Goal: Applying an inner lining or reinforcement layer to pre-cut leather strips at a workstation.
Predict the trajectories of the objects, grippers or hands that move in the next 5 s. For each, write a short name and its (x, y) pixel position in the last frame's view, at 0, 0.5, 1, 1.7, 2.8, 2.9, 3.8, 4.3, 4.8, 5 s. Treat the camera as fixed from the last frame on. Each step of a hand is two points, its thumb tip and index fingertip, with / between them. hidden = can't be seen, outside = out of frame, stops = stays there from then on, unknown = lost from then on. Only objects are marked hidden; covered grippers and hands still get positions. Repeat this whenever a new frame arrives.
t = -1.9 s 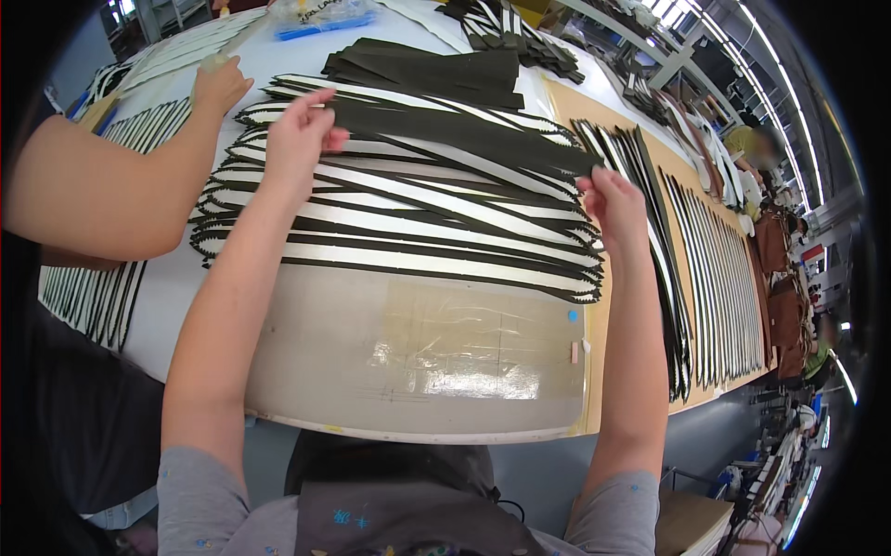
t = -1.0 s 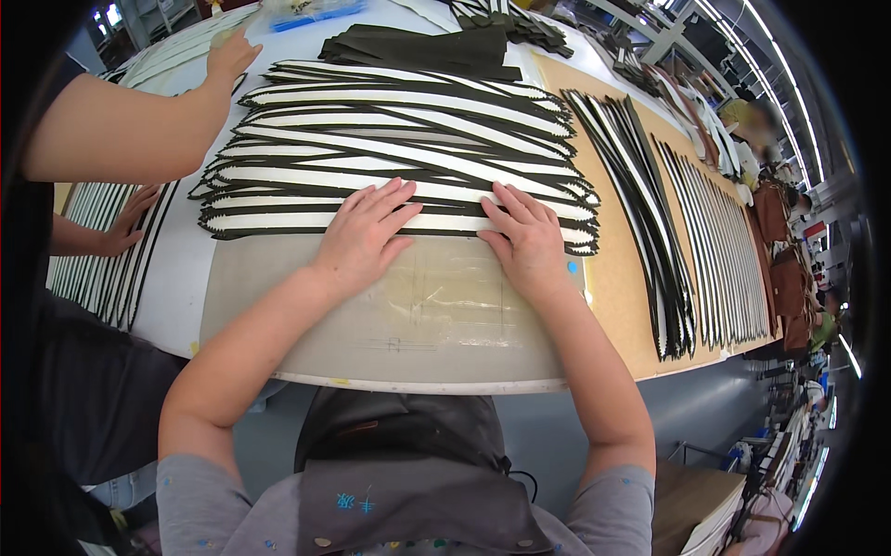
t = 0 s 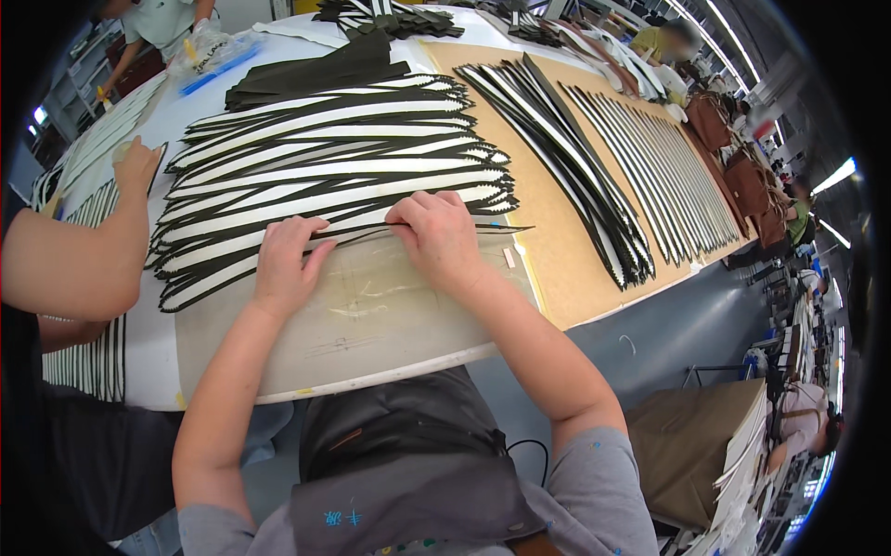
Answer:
black leather strip with white lining: (355, 234) (343, 280) (343, 286) (331, 290) (352, 293) (353, 293) (333, 295) stops
left hand: (332, 246)/(325, 226) (314, 275)/(304, 272) (331, 306)/(328, 279) (382, 303)/(385, 273) (395, 298)/(407, 283) (394, 297)/(406, 282) (398, 297)/(410, 283) (394, 303)/(415, 287) (408, 303)/(420, 279) (403, 306)/(422, 277)
right hand: (397, 226)/(396, 220) (447, 300)/(444, 270) (453, 312)/(456, 266) (458, 312)/(464, 270) (454, 313)/(460, 272) (454, 313)/(460, 272) (458, 311)/(462, 270) (459, 312)/(464, 271) stops

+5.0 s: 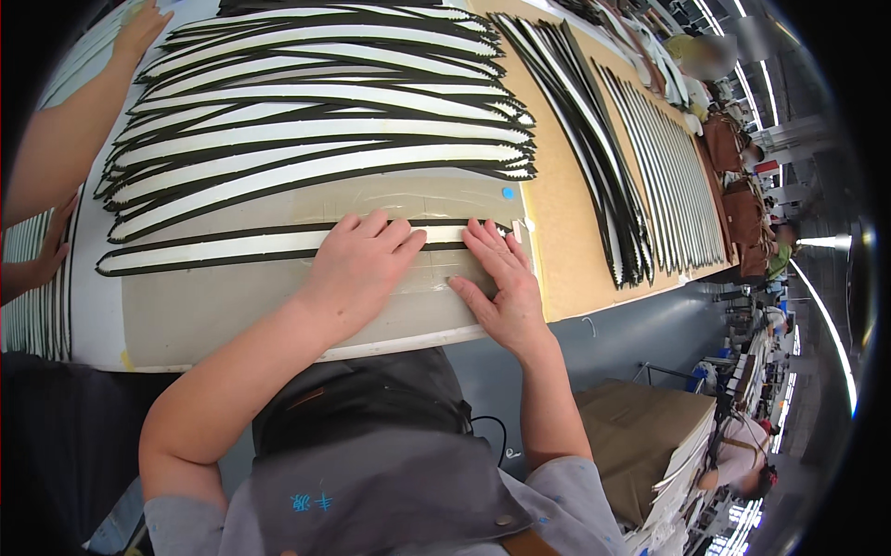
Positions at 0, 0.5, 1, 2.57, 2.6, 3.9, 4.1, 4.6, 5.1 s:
black leather strip with white lining: (313, 242) (308, 240) (299, 241) (309, 240) (308, 241) (281, 243) (285, 245) (292, 245) (301, 244)
left hand: (391, 263)/(419, 233) (391, 263)/(424, 233) (398, 267)/(426, 236) (347, 257)/(353, 207) (348, 256)/(353, 208) (342, 260)/(356, 234) (343, 258)/(357, 235) (324, 258)/(354, 238) (322, 254)/(349, 236)
right hand: (459, 279)/(467, 233) (514, 232)/(521, 209) (459, 237)/(464, 202) (416, 275)/(411, 232) (416, 276)/(412, 231) (426, 277)/(411, 239) (423, 276)/(408, 239) (416, 281)/(403, 245) (443, 268)/(429, 230)

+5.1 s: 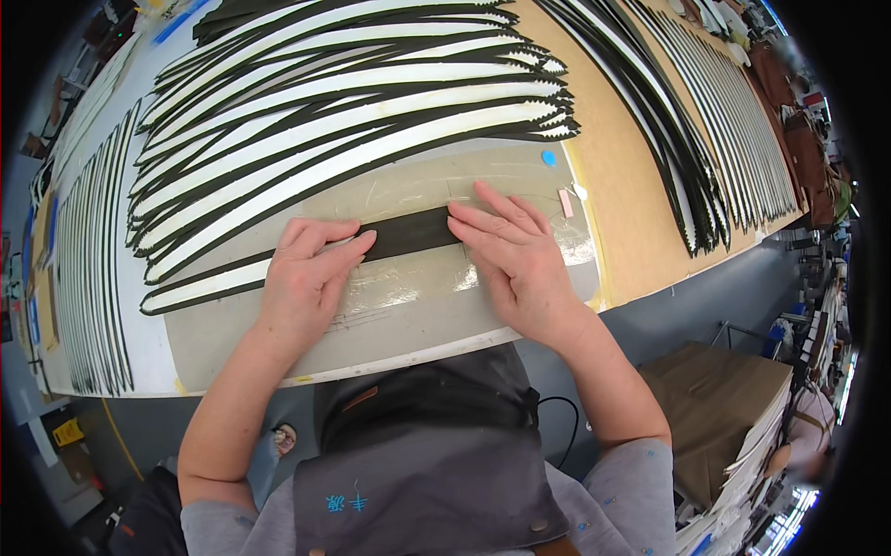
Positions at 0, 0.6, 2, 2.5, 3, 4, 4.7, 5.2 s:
black leather strip with white lining: (320, 257) (302, 258) (282, 264) (294, 260) (293, 251) (285, 270) stops
left hand: (348, 261)/(371, 238) (368, 259)/(381, 229) (372, 288)/(374, 245) (370, 283)/(371, 246) (396, 232)/(379, 219) (389, 263)/(390, 235) (370, 274)/(380, 245) (355, 282)/(364, 256)
right hand: (482, 256)/(457, 217) (472, 256)/(459, 226) (432, 275)/(405, 241) (473, 275)/(449, 232) (469, 223)/(467, 196) (468, 258)/(456, 228) stops

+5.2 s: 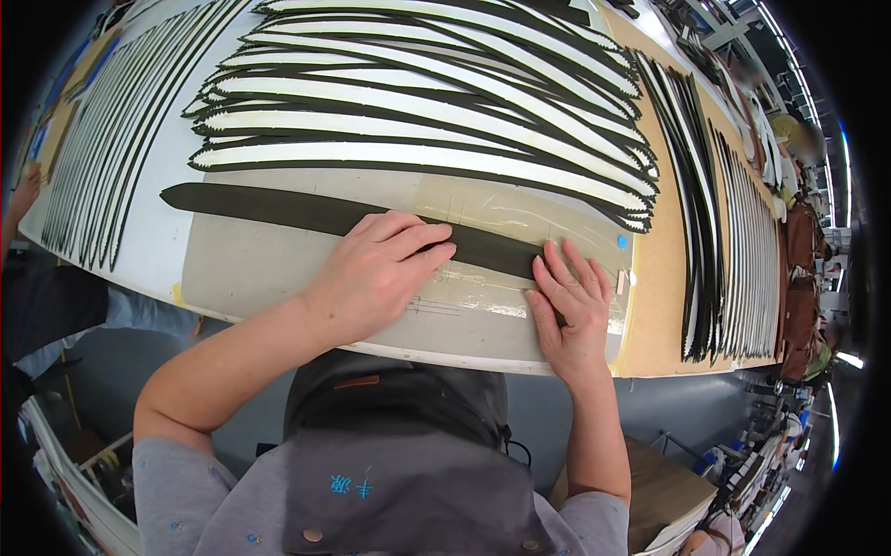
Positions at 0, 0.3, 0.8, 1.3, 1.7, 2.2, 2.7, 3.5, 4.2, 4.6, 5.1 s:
black leather strip with white lining: (355, 220) (357, 222) (363, 222) (366, 222) (349, 220) (347, 212) (343, 209) (341, 209) (335, 211) (341, 211) (333, 209)
small white chalk piece: (632, 278) (632, 278) (632, 278) (629, 275) (627, 273) (492, 233) (496, 215) (475, 224) (475, 219) (498, 221) (471, 251)
right hand: (530, 292)/(534, 264) (527, 293)/(532, 265) (526, 293)/(531, 262) (574, 279)/(582, 258) (627, 268)/(632, 271) (504, 223)/(499, 217) (506, 211)/(499, 200) (482, 210)/(489, 211) (483, 207)/(492, 211) (508, 212)/(506, 204) (482, 244)/(486, 241)

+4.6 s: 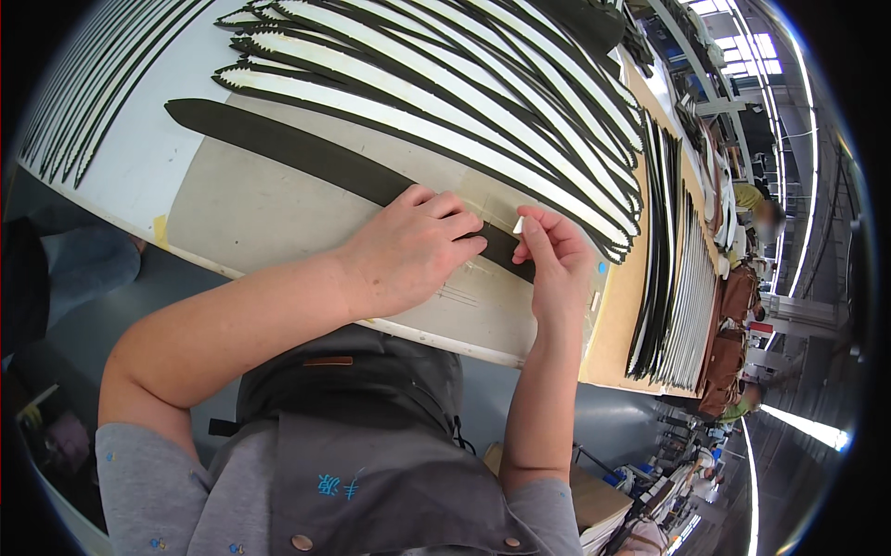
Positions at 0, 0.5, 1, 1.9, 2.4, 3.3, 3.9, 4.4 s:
black leather strip with white lining: (362, 177) (355, 172) (354, 172) (364, 178) (374, 184) (459, 207) (601, 118) (466, 225)
small white chalk piece: (519, 225) (486, 246) (512, 251) (596, 317) stops
left hand: (447, 261)/(474, 242) (453, 260)/(474, 239) (454, 258)/(469, 243) (445, 243)/(460, 230) (435, 250)/(454, 231) (416, 213)/(452, 183) unknown
right hand: (525, 219)/(522, 211) (493, 242)/(495, 240) (519, 250)/(522, 249) (505, 276)/(518, 246) (490, 294)/(519, 248) (528, 271)/(539, 260) (547, 256)/(640, 201) (513, 299)/(533, 262)

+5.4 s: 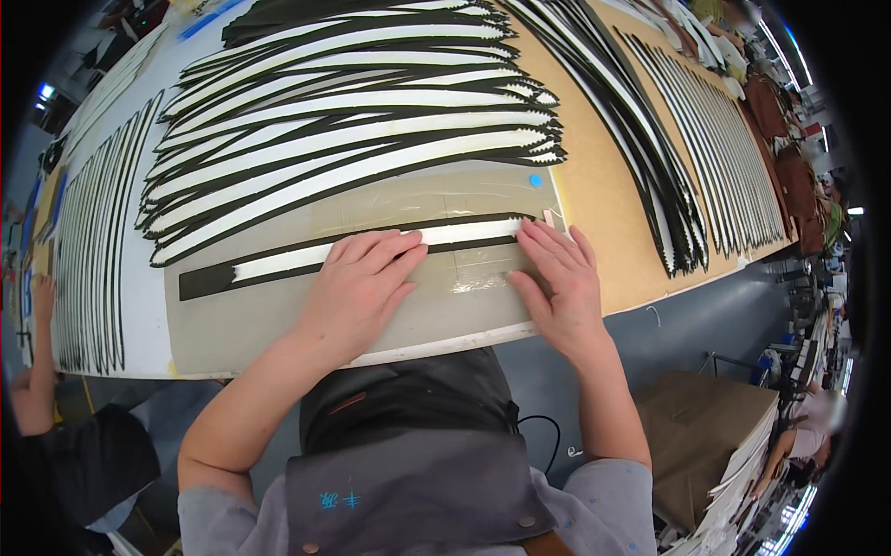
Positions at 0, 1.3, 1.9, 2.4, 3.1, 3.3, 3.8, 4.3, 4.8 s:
black leather strip with white lining: (362, 247) (382, 242) (368, 247) (364, 249) (353, 251) (354, 254) (351, 254) (355, 252) (358, 251)
left hand: (406, 288)/(422, 251) (408, 253)/(430, 233) (411, 253)/(437, 233) (411, 262)/(441, 240) (470, 304)/(447, 245) (473, 305)/(449, 246) (471, 308)/(448, 247) (424, 273)/(440, 238) (418, 266)/(443, 240)
right hand: (515, 274)/(521, 232) (506, 275)/(513, 235) (514, 271)/(520, 236) (515, 272)/(521, 239) (530, 267)/(531, 232) (533, 265)/(534, 232) (530, 266)/(532, 233) (521, 269)/(524, 238) (521, 269)/(525, 239)

